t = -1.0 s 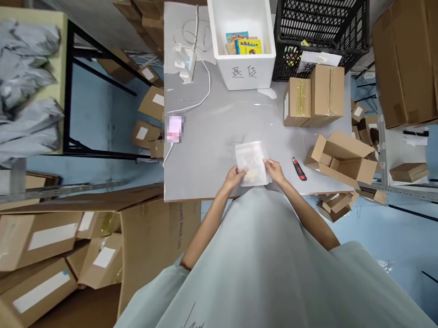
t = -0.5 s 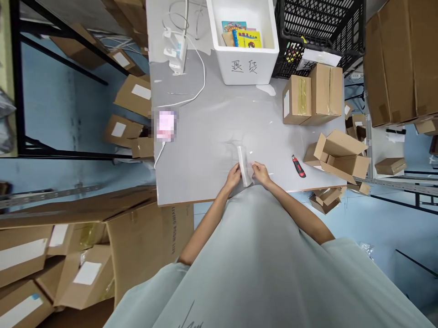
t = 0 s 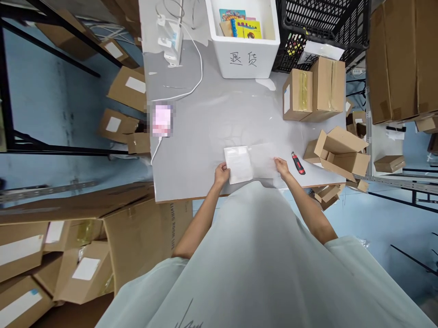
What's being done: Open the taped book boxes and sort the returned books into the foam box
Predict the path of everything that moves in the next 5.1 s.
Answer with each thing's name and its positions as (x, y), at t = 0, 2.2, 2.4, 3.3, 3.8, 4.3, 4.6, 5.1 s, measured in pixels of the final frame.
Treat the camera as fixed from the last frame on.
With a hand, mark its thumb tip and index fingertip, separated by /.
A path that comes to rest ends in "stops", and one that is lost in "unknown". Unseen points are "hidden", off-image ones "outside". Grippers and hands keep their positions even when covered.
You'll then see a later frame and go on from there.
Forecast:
black 365 book: (238, 164) (239, 162) (249, 162) (231, 165) (229, 165) (229, 165) (229, 165) (239, 162)
white translucent wrapping sheet: (255, 164) (261, 165) (270, 165) (265, 158) (262, 163) (251, 159) (250, 160) (254, 162)
left hand: (230, 169)/(229, 162) (238, 166)/(234, 159) (257, 165)/(247, 155) (223, 171)/(221, 164) (255, 175)/(254, 157) (251, 169)/(252, 165) (244, 170)/(237, 162) (244, 173)/(235, 158)
right hand: (274, 156)/(273, 163) (281, 167)/(282, 167) (286, 167)/(287, 167) (284, 159)/(285, 160) (274, 168)/(274, 167) (254, 172)/(249, 162) (254, 164)/(252, 164) unknown

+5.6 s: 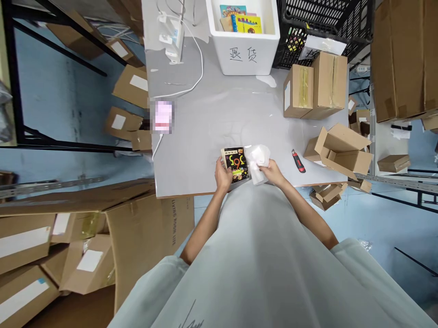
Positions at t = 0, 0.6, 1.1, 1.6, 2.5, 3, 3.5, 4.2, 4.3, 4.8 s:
white translucent wrapping sheet: (257, 160) (289, 164) (311, 161) (324, 159) (333, 149) stops
left hand: (231, 168)/(223, 157) (225, 161)/(222, 154) (272, 169)/(272, 157) (325, 149)/(321, 152) (326, 154)/(333, 144) (328, 148)/(329, 146) (309, 151)/(302, 148) (303, 146)/(299, 144) (284, 149)/(281, 147) (224, 166)/(219, 165)
right hand: (255, 164)/(257, 166) (293, 165)/(290, 164) (316, 165)/(312, 165) (323, 170)/(322, 158) (337, 152)/(333, 150) (333, 156)/(333, 152) (357, 167)/(347, 169) (362, 171)/(361, 169) (359, 171)/(363, 166) (248, 167)/(249, 165)

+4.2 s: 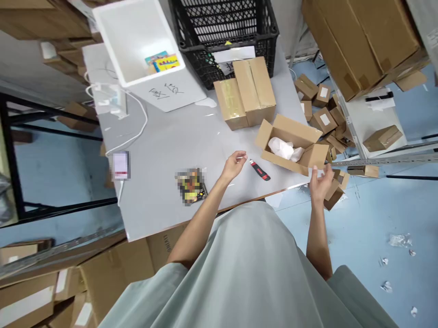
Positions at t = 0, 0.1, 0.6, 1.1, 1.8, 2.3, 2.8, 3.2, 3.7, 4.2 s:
black 365 book: (192, 186) (192, 186) (192, 186) (190, 194) (177, 200) (183, 169) (188, 170) (188, 174) (192, 181) (181, 203)
left hand: (246, 157)/(245, 155) (228, 166)/(228, 164) (181, 198)/(180, 198) (186, 198)/(185, 202) (155, 205)/(170, 190) (179, 188)/(184, 178) (162, 184)/(178, 178) (166, 192)/(180, 182) (174, 199)/(178, 191) (159, 201)/(164, 199)
right hand: (316, 166)/(322, 162) (306, 170)/(314, 161) (200, 194)/(204, 191) (191, 199)/(198, 196) (173, 192)/(185, 182) (192, 184)/(204, 172) (202, 180)/(211, 168) (202, 185)/(211, 171) (197, 192)/(211, 183) (193, 194)/(198, 192)

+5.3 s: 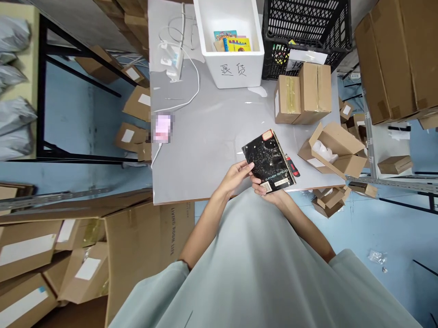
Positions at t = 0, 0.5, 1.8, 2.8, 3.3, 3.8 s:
black 365 book: (268, 161) (256, 161) (260, 161) (263, 170) (261, 170) (260, 171)
left hand: (256, 164)/(254, 169) (242, 156)/(242, 160) (269, 181)/(267, 174) (250, 174)/(252, 170) (271, 187)/(277, 178) (248, 169)/(249, 165)
right hand: (256, 169)/(253, 174) (272, 166)/(268, 166) (264, 164)/(262, 163) (269, 162)/(264, 165) unknown

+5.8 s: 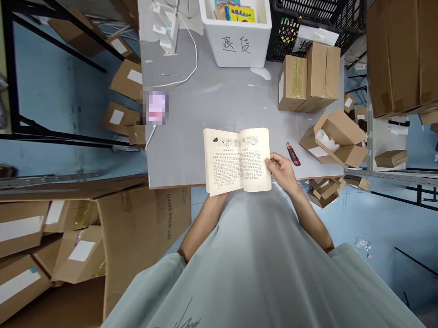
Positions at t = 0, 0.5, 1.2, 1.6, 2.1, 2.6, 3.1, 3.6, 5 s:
black 365 book: (238, 161) (242, 164) (251, 156) (250, 164) (253, 141) (237, 55) (231, 11) stops
white translucent wrapping sheet: (326, 140) (326, 140) (326, 140) (326, 140) (326, 140) (326, 140) (326, 140) (326, 140) (363, 154)
open cardboard box: (334, 140) (334, 140) (334, 140) (334, 140) (334, 140) (334, 140) (334, 140) (334, 140) (344, 150)
right hand: (263, 158)/(263, 164) (240, 166)/(247, 164) (256, 158)/(257, 161) (252, 161)/(255, 157) (246, 149)/(250, 148) (240, 39)/(242, 41) (240, 23)/(240, 16) (277, 146)/(276, 148) (375, 180)/(364, 177)

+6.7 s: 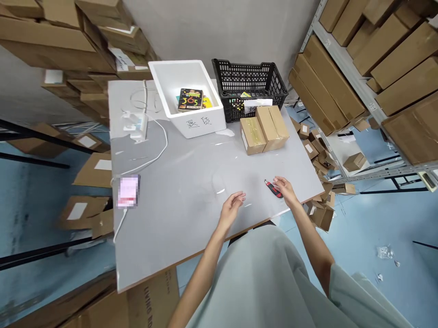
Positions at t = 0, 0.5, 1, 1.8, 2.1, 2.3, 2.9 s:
larger taped cardboard box: (272, 127) (271, 126) (269, 129) (260, 167) (241, 180) (235, 186) (229, 189)
left hand: (242, 196)/(243, 194) (267, 149)/(261, 144) unknown
right hand: (274, 179)/(274, 178) (281, 140)/(284, 139) (281, 137)/(284, 136) (265, 190)/(267, 173) (222, 228)/(231, 196) (204, 243)/(213, 209) (239, 145)/(252, 137)

